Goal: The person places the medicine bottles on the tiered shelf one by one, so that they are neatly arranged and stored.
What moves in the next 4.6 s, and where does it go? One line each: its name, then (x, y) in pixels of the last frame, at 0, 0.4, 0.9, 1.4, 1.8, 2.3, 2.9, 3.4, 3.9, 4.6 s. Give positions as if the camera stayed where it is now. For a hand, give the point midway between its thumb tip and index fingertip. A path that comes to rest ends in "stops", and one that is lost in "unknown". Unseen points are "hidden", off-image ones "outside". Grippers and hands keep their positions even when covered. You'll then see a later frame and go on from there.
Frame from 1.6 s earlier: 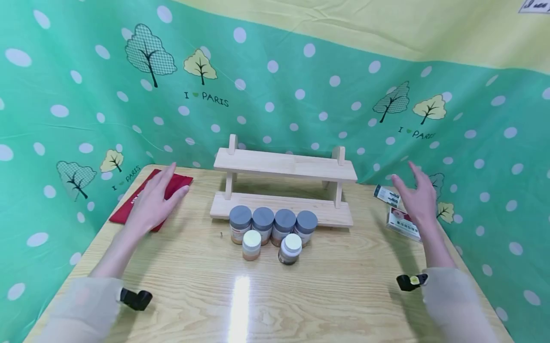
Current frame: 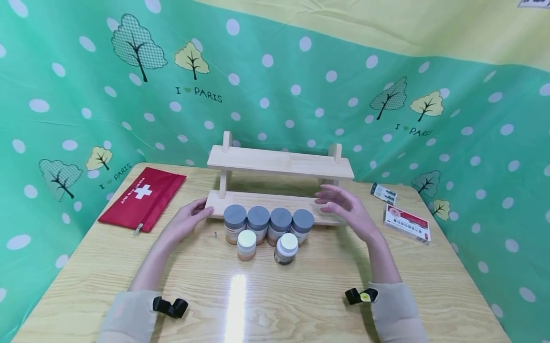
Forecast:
gray-capped medicine bottle: (301, 225) (301, 225) (301, 225) (301, 224) (302, 226) (309, 222) (317, 202) (307, 171) (285, 146) (258, 134)
right hand: (321, 196) (311, 208) (301, 219) (299, 223) (300, 225) (309, 217) (318, 192) (308, 159) (284, 132) (254, 118)

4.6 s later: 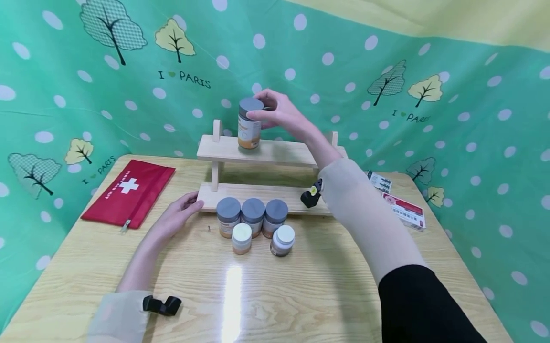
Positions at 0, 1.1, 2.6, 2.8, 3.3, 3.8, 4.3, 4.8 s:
gray-capped medicine bottle: (250, 123) (241, 129) stops
right hand: (246, 106) (238, 112) (299, 194) (295, 208) (290, 226) (284, 235) stops

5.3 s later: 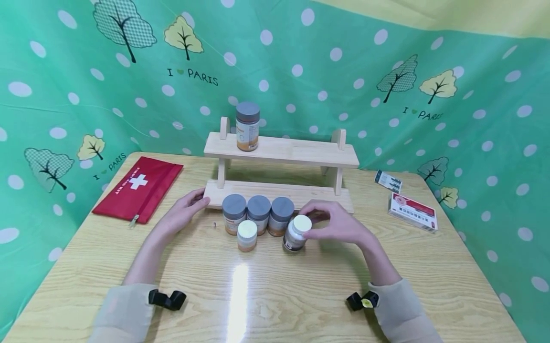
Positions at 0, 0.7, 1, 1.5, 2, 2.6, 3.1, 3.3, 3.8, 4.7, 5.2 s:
white bottle with dark blue label: (297, 233) (316, 206) (313, 190) (311, 157) (295, 133) (287, 134) stops
right hand: (297, 228) (317, 197) (315, 181) (314, 144) (294, 119) (285, 120) (286, 122) (286, 122) (285, 122) (299, 117) (323, 133)

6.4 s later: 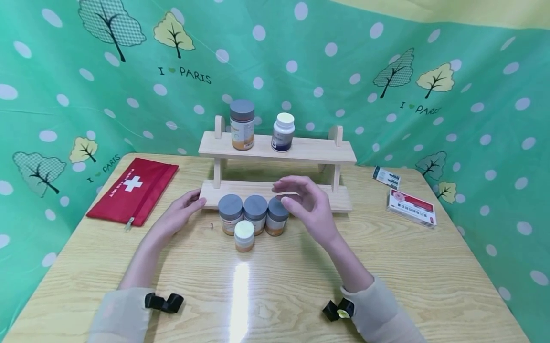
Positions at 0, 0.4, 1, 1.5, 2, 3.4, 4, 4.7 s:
gray-capped medicine bottle: (277, 215) (277, 215) (277, 215) (277, 215) (277, 215) (276, 215) (277, 216) (287, 207)
right hand: (279, 190) (252, 216) (247, 234) (249, 241) (264, 244) (278, 209) (275, 211) (288, 196)

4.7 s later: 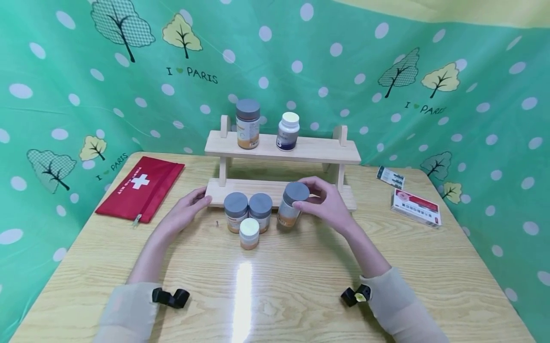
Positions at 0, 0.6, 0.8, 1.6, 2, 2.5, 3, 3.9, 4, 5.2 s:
gray-capped medicine bottle: (292, 205) (309, 180) (317, 169) (328, 129) stops
right hand: (293, 194) (310, 165) (318, 153) (329, 112) (329, 112) (328, 115) (328, 115) (346, 134) (343, 138) (264, 190)

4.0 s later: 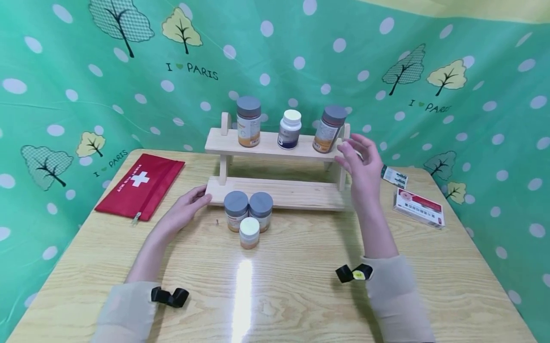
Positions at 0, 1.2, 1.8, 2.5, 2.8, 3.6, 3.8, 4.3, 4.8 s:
gray-capped medicine bottle: (260, 211) (260, 211) (261, 210) (261, 210) (267, 206) (300, 184) (310, 181) (323, 178) (323, 180)
right hand: (346, 137) (265, 189) (252, 205) (253, 206) (261, 197) (298, 173) (308, 169) (322, 167) (322, 167)

